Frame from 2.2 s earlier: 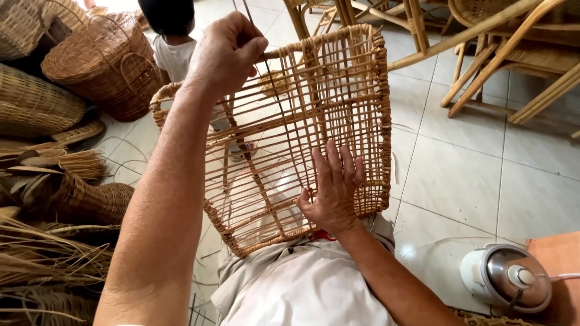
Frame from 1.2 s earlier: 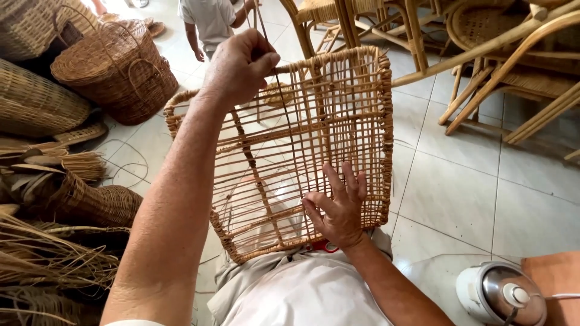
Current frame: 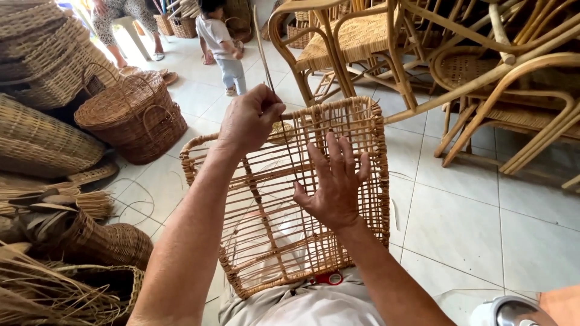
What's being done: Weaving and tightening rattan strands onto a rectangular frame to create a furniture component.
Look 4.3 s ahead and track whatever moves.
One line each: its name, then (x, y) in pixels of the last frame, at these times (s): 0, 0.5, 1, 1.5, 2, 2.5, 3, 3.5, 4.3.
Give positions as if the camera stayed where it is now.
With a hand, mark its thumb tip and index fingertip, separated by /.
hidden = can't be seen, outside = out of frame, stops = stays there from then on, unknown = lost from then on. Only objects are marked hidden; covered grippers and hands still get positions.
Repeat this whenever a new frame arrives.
left hand: (283, 109)/(281, 109) (286, 109)/(283, 108) (287, 109)/(285, 108) (293, 103)/(292, 106) (289, 100)/(286, 103) (288, 101)/(282, 104) (288, 100)/(284, 103) (289, 102)/(286, 102) (287, 103)/(281, 106)
right hand: (296, 182)/(309, 143) (294, 157)/(300, 103) (291, 145)/(300, 107) (287, 137)/(305, 105) (294, 154)/(301, 108) (309, 166)/(300, 101) (309, 162)/(300, 101) (310, 156)/(297, 99) (311, 182)/(299, 130)

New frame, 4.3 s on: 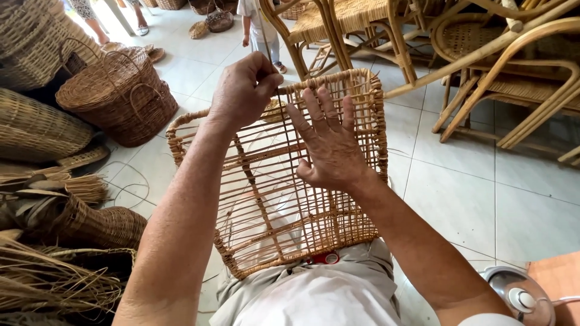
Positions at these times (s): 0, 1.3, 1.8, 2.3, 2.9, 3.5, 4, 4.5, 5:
rectangular woven rattan frame: (285, 172) (283, 172) (287, 172) (290, 154) (288, 225) (291, 203) (283, 205) (292, 188) (290, 165)
long thin rattan strand: (282, 113) (279, 112) (281, 110) (286, 131) (297, 202) (297, 178) (293, 137) (297, 122) (298, 132)
left hand: (277, 78)/(271, 81) (277, 77)/(271, 81) (276, 78)/(275, 77) (284, 98)/(284, 96) (305, 274)/(305, 275) (307, 231)/(302, 233) (296, 165)/(290, 169) (303, 129)/(297, 132) (285, 175)/(286, 165)
right hand: (305, 163)/(292, 107) (302, 188)/(293, 138) (316, 172)/(319, 112) (399, 108)/(391, 111) (354, 268)/(336, 240) (327, 235)/(318, 223) (319, 193)/(315, 181) (294, 153)/(315, 145) (295, 110)/(300, 122)

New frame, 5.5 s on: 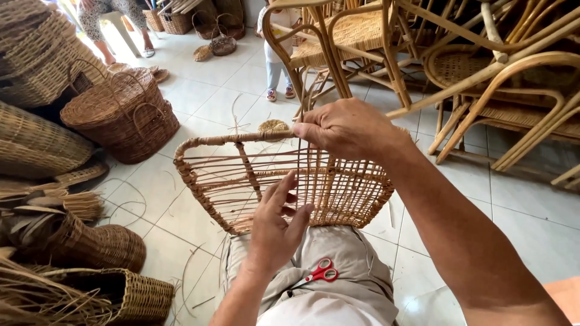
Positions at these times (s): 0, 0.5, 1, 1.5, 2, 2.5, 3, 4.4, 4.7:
rectangular woven rattan frame: (290, 179) (292, 180) (295, 180) (292, 180) (291, 175) (293, 174) (289, 174) (290, 163) (288, 163)
long thin rattan strand: (299, 154) (302, 153) (300, 148) (298, 145) (295, 142) (296, 138) stops
left hand: (312, 203)/(294, 168) (316, 207)/(301, 170) (315, 193)/(309, 164) (326, 191)/(308, 152) (323, 204)/(305, 168) (322, 198)/(302, 160) (322, 192)/(305, 154) (304, 211)/(303, 191) (308, 210)/(307, 190)
right hand: (294, 123)/(313, 145) (297, 118)/(313, 141) (299, 118)/(302, 129) (298, 117)/(300, 129) (296, 111)/(297, 124) (295, 107)/(294, 120) (298, 101)/(299, 119) (299, 91)/(295, 102) (299, 89)/(295, 99)

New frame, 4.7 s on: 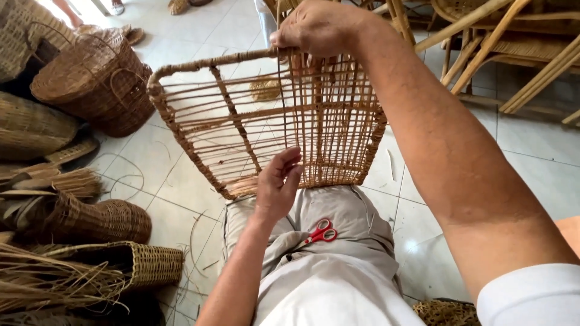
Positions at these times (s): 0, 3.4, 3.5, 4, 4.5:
left hand: (301, 170)/(298, 150) (296, 192)/(295, 169) (296, 193)/(296, 171) (296, 197)/(295, 173) (297, 200)/(298, 181)

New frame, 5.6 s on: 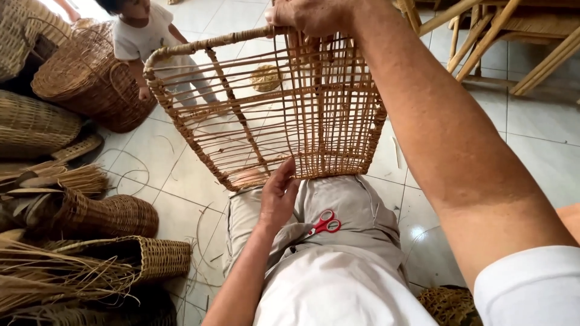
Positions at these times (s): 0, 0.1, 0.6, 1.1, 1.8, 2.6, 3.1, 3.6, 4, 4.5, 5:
left hand: (297, 184)/(291, 161) (298, 184)/(292, 161) (299, 191)/(291, 168) (296, 194)/(295, 169) (289, 193)/(287, 169) (292, 195)/(294, 172) (302, 187)/(294, 162) (299, 186)/(292, 163) (300, 186)/(293, 159) (302, 186)/(295, 158) (303, 181)/(291, 153)

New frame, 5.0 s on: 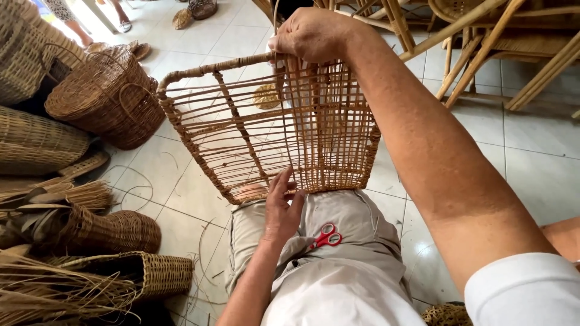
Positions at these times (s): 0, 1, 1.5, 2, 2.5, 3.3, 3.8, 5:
rectangular woven rattan frame: (276, 129) (278, 128) (280, 129) (280, 131) (281, 131) (283, 134) (283, 135) (286, 139)
left hand: (304, 193)/(292, 166) (302, 186)/(295, 160) (304, 185)/(299, 158) (300, 176)/(292, 149) (298, 176)/(290, 149) (293, 167)/(289, 145) (292, 159)/(289, 134) (298, 144)/(288, 113)
right hand: (271, 41)/(280, 65) (275, 43)/(284, 67) (276, 41)/(287, 66) (275, 44)/(285, 67) (276, 44)/(292, 68) (276, 50)/(281, 70) (275, 53)/(285, 77) (280, 58)/(286, 80)

